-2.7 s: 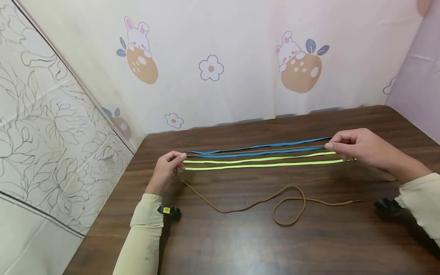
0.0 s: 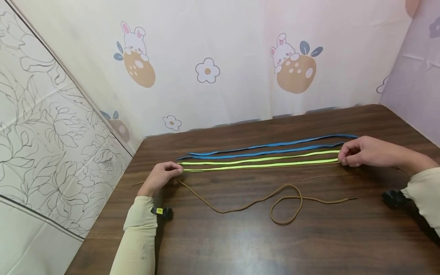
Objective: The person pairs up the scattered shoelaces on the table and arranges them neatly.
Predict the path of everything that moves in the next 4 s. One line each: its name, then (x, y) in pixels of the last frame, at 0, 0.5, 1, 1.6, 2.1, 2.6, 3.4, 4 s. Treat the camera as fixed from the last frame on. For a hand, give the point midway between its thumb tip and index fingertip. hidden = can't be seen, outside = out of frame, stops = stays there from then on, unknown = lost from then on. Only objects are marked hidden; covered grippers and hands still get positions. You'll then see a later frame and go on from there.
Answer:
left hand: (188, 170) (189, 171) (185, 172) (182, 172) (181, 170) (181, 165) (202, 169) (223, 185)
right hand: (353, 162) (353, 162) (352, 162) (351, 163) (351, 160) (348, 153) (328, 153) (316, 162)

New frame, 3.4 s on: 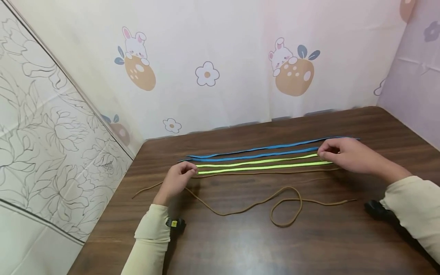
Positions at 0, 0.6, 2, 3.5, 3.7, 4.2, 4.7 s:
left hand: (202, 171) (223, 187) (230, 216) (220, 184) (219, 184) (217, 184) (214, 183)
right hand: (327, 155) (315, 163) (301, 191) (307, 196) (307, 194) (311, 189) (313, 179)

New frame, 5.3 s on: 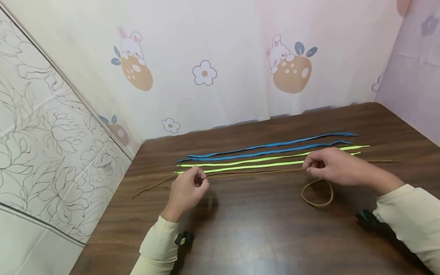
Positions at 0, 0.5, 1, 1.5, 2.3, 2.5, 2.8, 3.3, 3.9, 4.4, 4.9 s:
brown shoelace: (284, 171) (281, 161) (279, 156) (278, 153) (281, 158) (282, 158) (283, 157) (283, 158) (279, 164) (278, 167) (275, 171)
left hand: (211, 181) (207, 178) (207, 179) (206, 179) (203, 179) (201, 179) (200, 180) (194, 181) (183, 186) (178, 189) (173, 186)
right hand: (314, 169) (318, 157) (329, 145) (340, 136) (359, 138) (365, 138) (373, 135) (386, 130) (392, 133) (393, 138) unknown

